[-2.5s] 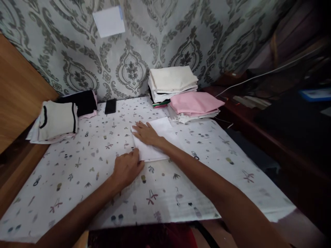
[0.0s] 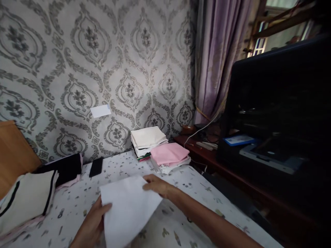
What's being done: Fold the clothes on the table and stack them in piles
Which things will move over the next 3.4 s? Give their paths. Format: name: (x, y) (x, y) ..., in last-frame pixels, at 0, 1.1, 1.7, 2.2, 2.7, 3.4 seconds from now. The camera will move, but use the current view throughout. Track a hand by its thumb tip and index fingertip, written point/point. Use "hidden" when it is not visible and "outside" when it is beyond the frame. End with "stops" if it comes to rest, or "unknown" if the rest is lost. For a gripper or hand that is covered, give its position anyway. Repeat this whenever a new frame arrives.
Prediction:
white folded garment: (128, 207) (147, 135) stops
cream top with black trim: (28, 198) (28, 198) (28, 198) (30, 191) (45, 189) (95, 218)
left hand: (112, 200)/(110, 190) (137, 132)/(134, 126) (141, 140)/(141, 137) (44, 194)/(43, 193) (54, 203)/(62, 201) (68, 219)/(71, 220)
right hand: (145, 189)/(140, 186) (155, 128)/(154, 125) (145, 137)/(144, 133) (145, 131)/(144, 130) (110, 187)/(109, 188) outside/(83, 238)

